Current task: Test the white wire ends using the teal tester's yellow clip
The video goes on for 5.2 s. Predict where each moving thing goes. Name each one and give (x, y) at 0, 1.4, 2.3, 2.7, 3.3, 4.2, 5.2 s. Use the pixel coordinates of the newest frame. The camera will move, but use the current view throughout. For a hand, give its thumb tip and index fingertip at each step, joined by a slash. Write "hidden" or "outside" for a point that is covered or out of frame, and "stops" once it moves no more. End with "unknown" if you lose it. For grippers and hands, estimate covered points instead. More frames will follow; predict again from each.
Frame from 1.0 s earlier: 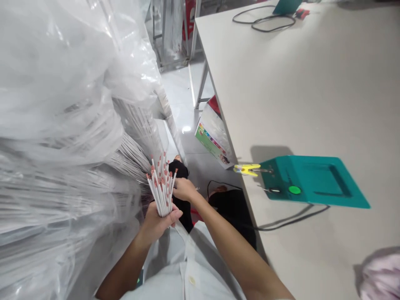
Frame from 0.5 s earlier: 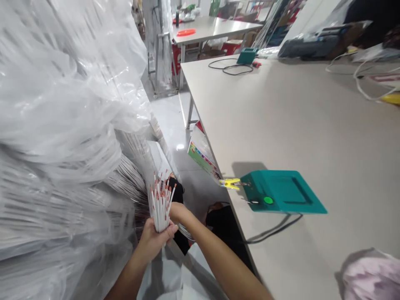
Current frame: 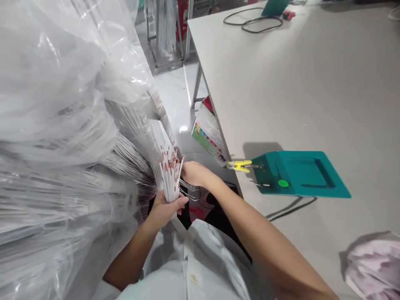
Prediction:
bundle of white wires with copper ends: (171, 179) (197, 169) (196, 170) (198, 173) (182, 167) (186, 173) (195, 174)
left hand: (188, 197)/(183, 201) (218, 182)/(214, 185) (212, 186)/(210, 191) (213, 194)/(211, 196) (204, 187)/(203, 193) (208, 187)/(208, 192) (210, 191)/(205, 197)
right hand: (182, 172)/(181, 174) (221, 181)/(214, 182) (224, 176)/(220, 179) (217, 190)/(213, 193) (210, 183)/(205, 183) (213, 185)/(208, 185) (219, 194)/(210, 196)

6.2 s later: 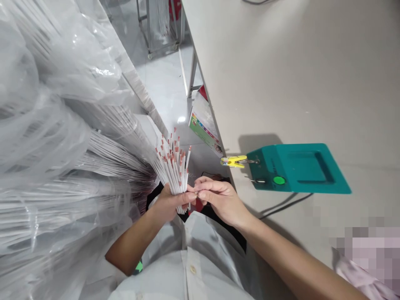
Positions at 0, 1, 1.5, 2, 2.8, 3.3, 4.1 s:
bundle of white wires with copper ends: (175, 172) (174, 173) (182, 178) (184, 182) (189, 169) (198, 157) (192, 152)
yellow clip: (235, 161) (235, 161) (235, 161) (235, 161) (235, 161) (235, 160) (225, 164)
left hand: (195, 194)/(195, 197) (196, 189)/(196, 193) (202, 193)/(201, 198) (203, 196)/(203, 199) (210, 188)/(205, 180) (222, 175)/(215, 162) (218, 169)/(209, 157)
right hand: (198, 193)/(194, 191) (210, 193)/(204, 191) (206, 193)/(200, 192) (204, 196)/(209, 201) (231, 186)/(224, 183) (250, 163)/(241, 157) (237, 164)/(238, 166)

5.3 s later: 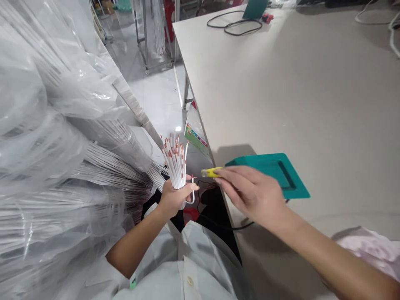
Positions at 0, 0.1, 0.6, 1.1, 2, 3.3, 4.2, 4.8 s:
bundle of white wires with copper ends: (176, 167) (174, 169) (181, 176) (178, 176) (174, 173) (188, 182) (186, 182) (168, 178)
left hand: (197, 185)/(194, 179) (195, 187)/(194, 187) (200, 202)/(199, 203) (195, 196)/(192, 195) (194, 188)/(190, 188) (199, 200)/(197, 204) (199, 200)/(194, 206) (187, 201)/(185, 203)
right hand: (216, 183)/(210, 173) (212, 189)/(203, 184) (202, 198)/(200, 200) (202, 208)/(196, 204) (198, 195)/(195, 201) (202, 197)/(200, 200) (204, 198)/(198, 194) (190, 197)/(187, 200)

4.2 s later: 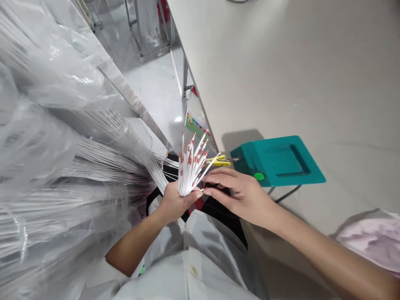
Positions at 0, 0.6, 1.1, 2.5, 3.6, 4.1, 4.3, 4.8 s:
bundle of white wires with copper ends: (189, 173) (169, 170) (168, 169) (169, 171) (183, 179) (186, 178) (186, 174) (188, 157)
left hand: (203, 191)/(198, 197) (191, 193)/(189, 195) (190, 190)/(189, 195) (192, 185)/(192, 187) (199, 195)/(198, 201) (198, 193)/(196, 198) (197, 190)/(195, 192) (205, 173)/(203, 163)
right hand: (209, 189)/(202, 185) (194, 189)/(191, 192) (192, 187)/(189, 188) (201, 188)/(196, 179) (202, 194)/(207, 201) (205, 193)/(200, 198) (214, 185)/(210, 183) (226, 159)/(225, 160)

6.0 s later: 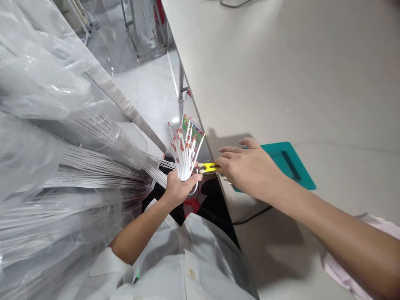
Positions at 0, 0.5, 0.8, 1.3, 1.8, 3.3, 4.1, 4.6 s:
bundle of white wires with copper ends: (184, 159) (187, 159) (186, 158) (181, 160) (173, 171) (154, 172) (184, 177) (174, 178)
left hand: (202, 175)/(198, 164) (202, 175)/(198, 165) (202, 174)/(198, 164) (197, 176)/(193, 165) (195, 189)/(191, 190) (177, 182)/(178, 185) (192, 193)/(193, 194) (190, 189)/(193, 193)
right hand: (222, 164)/(225, 171) (219, 163)/(224, 171) (215, 172)/(215, 160) (210, 175)/(214, 159) (195, 188)/(189, 183) (195, 188)/(194, 194) (194, 191)/(193, 193) (194, 185)/(192, 190)

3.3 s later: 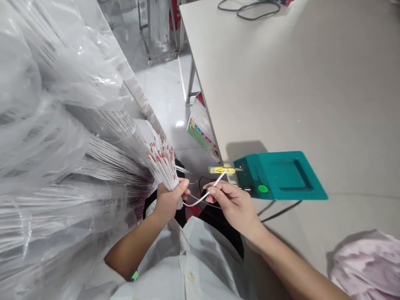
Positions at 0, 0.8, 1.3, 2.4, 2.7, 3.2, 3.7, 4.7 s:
bundle of white wires with copper ends: (166, 169) (194, 176) (185, 176) (195, 180) (188, 172) (186, 175) (186, 175) (191, 181)
left hand: (189, 180)/(188, 184) (203, 193)/(203, 194) (201, 188)/(203, 192) (205, 199)/(202, 204) (199, 192)/(195, 199) (203, 192)/(199, 197) (200, 192)/(197, 198) (201, 197)/(195, 203)
right hand: (208, 187)/(205, 193) (206, 190)/(204, 192) (206, 184)/(203, 189) (210, 196)/(204, 199) (211, 198)/(207, 200) (213, 186)/(206, 182) (209, 194)/(202, 185) (218, 188)/(210, 189)

